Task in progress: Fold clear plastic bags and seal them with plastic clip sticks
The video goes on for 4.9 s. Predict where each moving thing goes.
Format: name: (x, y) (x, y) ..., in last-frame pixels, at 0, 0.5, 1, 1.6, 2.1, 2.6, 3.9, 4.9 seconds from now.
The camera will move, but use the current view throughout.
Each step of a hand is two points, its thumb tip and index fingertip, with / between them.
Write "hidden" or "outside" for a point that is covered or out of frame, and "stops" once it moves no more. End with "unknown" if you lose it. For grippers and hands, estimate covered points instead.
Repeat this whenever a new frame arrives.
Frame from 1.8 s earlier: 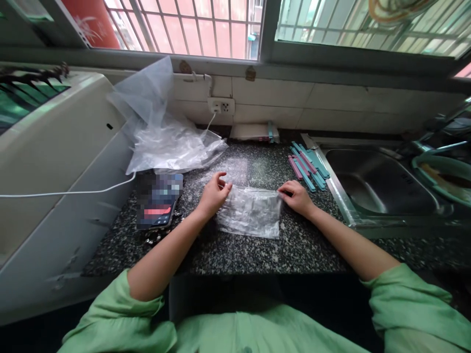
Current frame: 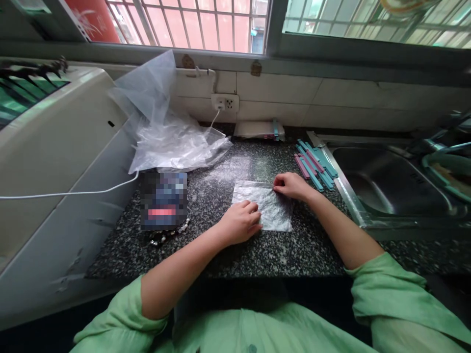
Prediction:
clear plastic bag: (263, 206) (260, 208) (248, 217) (246, 216) (246, 216) (247, 207) (263, 213) (261, 218)
left hand: (260, 224)/(257, 220) (262, 220)/(260, 211) (223, 220)/(234, 210) (218, 210)/(227, 206) (222, 205)/(227, 203) (227, 198)/(231, 196) (238, 193)/(245, 182) (259, 188)/(251, 190)
right hand: (275, 187)/(275, 189) (277, 194)/(278, 198) (269, 221)/(272, 222) (265, 226)/(265, 211) (268, 217)/(263, 215) (262, 216)/(254, 211) (264, 198)/(264, 199) (269, 188)/(272, 189)

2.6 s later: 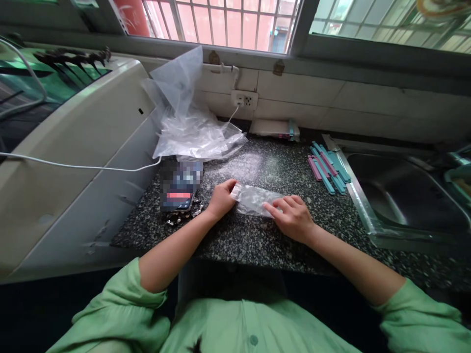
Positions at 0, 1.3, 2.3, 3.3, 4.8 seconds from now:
clear plastic bag: (258, 201) (272, 208) (271, 212) (265, 208) (261, 201)
left hand: (239, 190)/(243, 188) (250, 187)/(258, 177) (272, 183)/(263, 185) (276, 190)/(273, 185) (273, 185)/(268, 187)
right hand: (272, 211)/(265, 205) (275, 194)/(274, 195) (281, 184)/(283, 186) (284, 184)/(285, 188) (313, 172)/(315, 172)

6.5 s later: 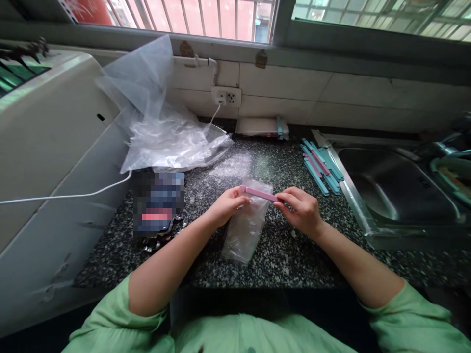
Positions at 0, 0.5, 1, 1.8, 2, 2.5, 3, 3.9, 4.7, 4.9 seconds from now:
pink clip stick: (260, 194) (258, 195) (257, 196) (257, 196) (257, 195) (262, 192) (274, 193) (286, 195) (287, 193) (298, 183)
left hand: (253, 201)/(253, 197) (246, 182)/(256, 201) (245, 182)/(253, 202) (245, 181)/(253, 199) (245, 179)/(251, 199) (242, 179)/(246, 195) (237, 177)/(241, 192) (238, 177)/(241, 189) (242, 178)/(248, 191) (255, 192)/(250, 196)
right hand: (275, 202)/(275, 199) (273, 203)/(273, 201) (273, 205)/(271, 202) (273, 203)/(271, 201) (274, 202)/(271, 200) (279, 198)/(277, 195) (282, 198)/(281, 195) (286, 198)/(289, 195) (283, 196)/(283, 193) (293, 186)/(293, 181)

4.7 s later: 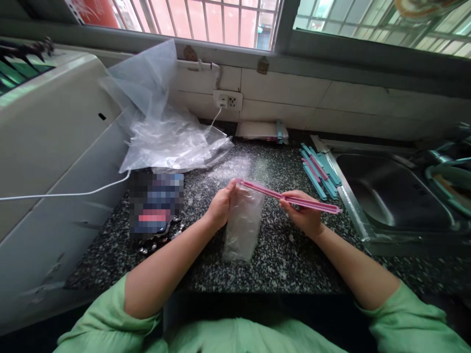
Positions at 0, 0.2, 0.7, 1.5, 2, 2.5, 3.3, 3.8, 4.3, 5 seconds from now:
clear plastic bag: (244, 222) (246, 224) (248, 232) (247, 233) (246, 234) (247, 233) (249, 229) stops
pink clip stick: (286, 197) (297, 187) (279, 200) (276, 201) (274, 202) (272, 203) (272, 204) (271, 199) (263, 200) (260, 196)
left hand: (241, 180)/(247, 194) (254, 195)/(248, 199) (259, 201)/(254, 207) (258, 201)/(258, 195) (261, 207)/(261, 200) (256, 199)/(251, 202) (256, 196)/(251, 199) (253, 195)/(249, 199) (254, 197)/(248, 203) (251, 191)/(251, 201)
right hand: (281, 200)/(281, 196) (291, 189)/(292, 185) (277, 203)/(276, 201) (274, 204)/(274, 201) (273, 205)/(272, 203) (271, 207)/(271, 204) (269, 213)/(269, 196) (279, 204)/(276, 201) (277, 204)/(274, 201) (275, 205)/(271, 201)

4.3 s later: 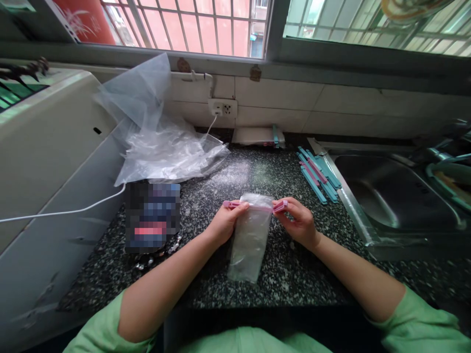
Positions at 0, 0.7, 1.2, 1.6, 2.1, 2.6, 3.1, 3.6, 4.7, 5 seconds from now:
clear plastic bag: (250, 238) (249, 240) (250, 241) (253, 240) (256, 242) (259, 242) (260, 243) (260, 242) (258, 242) (256, 234)
left hand: (251, 205)/(246, 212) (248, 200)/(249, 209) (249, 208)/(244, 207) (251, 210)/(247, 207) (252, 208)/(250, 207) (250, 210)/(249, 209) (250, 210)/(249, 211) (251, 209)/(249, 212) (250, 208)/(247, 211) (255, 217)/(251, 218)
right hand: (276, 212)/(272, 209) (274, 213)/(270, 209) (273, 213)/(265, 207) (273, 212)/(264, 205) (272, 211)/(273, 196) (270, 211)/(274, 215) (270, 211)/(273, 215) (270, 211)/(273, 214) (270, 211)/(274, 215) (275, 207)/(278, 212)

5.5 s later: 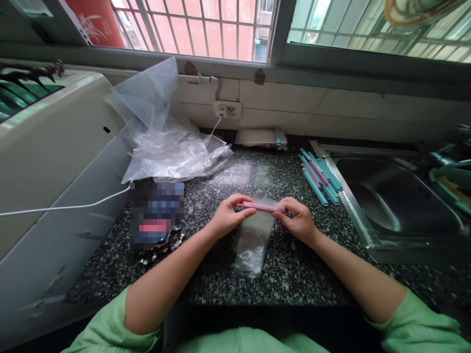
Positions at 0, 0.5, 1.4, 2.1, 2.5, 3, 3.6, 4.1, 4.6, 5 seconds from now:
clear plastic bag: (255, 237) (253, 230) (265, 168) (264, 135) (261, 135) (257, 134) (257, 134) (257, 134) (257, 134) hidden
pink clip stick: (261, 207) (257, 201) (276, 154) (281, 134) (276, 135) (273, 136) (273, 136) (273, 136) (273, 136) hidden
clear plastic bag: (146, 94) (146, 94) (146, 94) (146, 94) (146, 94) (146, 94) (151, 103) (191, 123) (224, 164) (251, 168)
left hand: (257, 210)/(253, 205) (253, 202)/(248, 203) (252, 174)/(251, 175) (246, 146)/(238, 136) (246, 147)/(240, 137) (248, 159)/(249, 156) (130, 92)/(114, 88) (197, 143)/(197, 144) (254, 195)/(249, 196) (211, 162)/(203, 159)
right hand: (274, 211)/(278, 216) (271, 211)/(273, 200) (281, 165)/(281, 164) (280, 143)/(282, 145) (276, 141)/(279, 145) (269, 146)/(272, 153) (225, 188)/(232, 192) (211, 133)/(213, 147) (251, 156)/(250, 160) (286, 171)/(282, 173)

